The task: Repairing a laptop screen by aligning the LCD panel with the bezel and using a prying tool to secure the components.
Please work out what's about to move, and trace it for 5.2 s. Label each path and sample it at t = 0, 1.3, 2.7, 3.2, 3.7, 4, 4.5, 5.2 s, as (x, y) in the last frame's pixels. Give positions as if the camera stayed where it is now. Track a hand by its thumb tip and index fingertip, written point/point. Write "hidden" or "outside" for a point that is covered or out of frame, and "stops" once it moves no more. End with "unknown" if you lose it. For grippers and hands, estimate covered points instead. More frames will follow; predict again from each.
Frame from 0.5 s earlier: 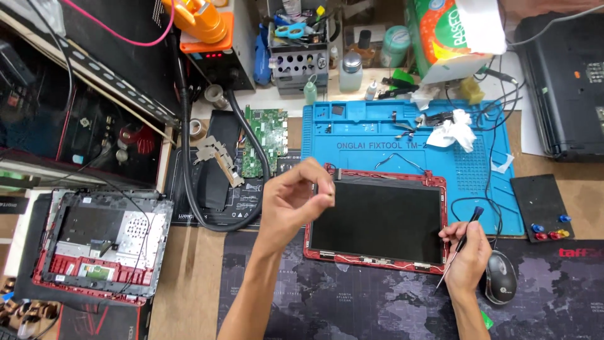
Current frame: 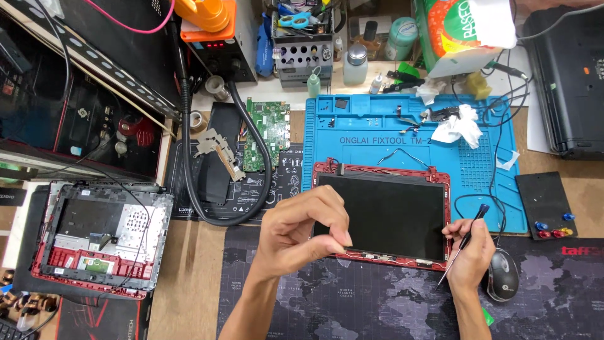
small screwdriver with dark blue handle: (466, 239) (467, 239) (357, 106) (275, 63) hidden hidden hidden hidden
left hand: (344, 244)/(343, 240) (320, 103)/(321, 113) (309, 173)/(314, 167) (309, 172)/(314, 166) (308, 171)/(316, 166) (307, 172)/(315, 167) (311, 176)/(318, 169) (303, 228)/(307, 209)
right hand: (480, 222)/(463, 232) (481, 221)/(463, 232) (337, 114)/(371, 100) (276, 69)/(276, 66) (277, 72)/(271, 67) (302, 127)/(300, 108) (445, 242)/(457, 230) (435, 243)/(461, 219)

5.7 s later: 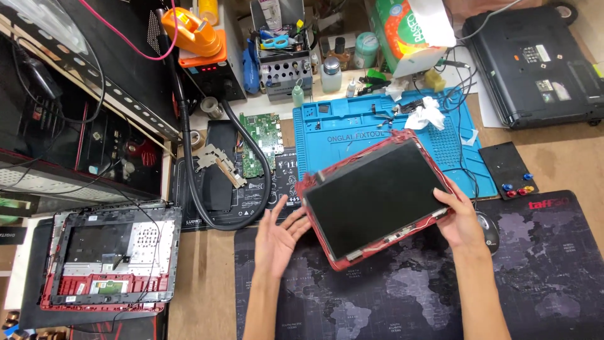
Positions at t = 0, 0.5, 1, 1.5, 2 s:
laptop screen in red frame: (376, 200) (363, 207) (350, 189) stops
left hand: (265, 210)/(283, 195) (318, 212)/(319, 197) (313, 200)/(311, 188) (315, 199)/(304, 182) (334, 218)/(333, 198)
right hand: (435, 192)/(438, 173) (399, 158)/(401, 150) (409, 186)/(399, 171) (404, 206)/(393, 196) (389, 205)/(390, 195)

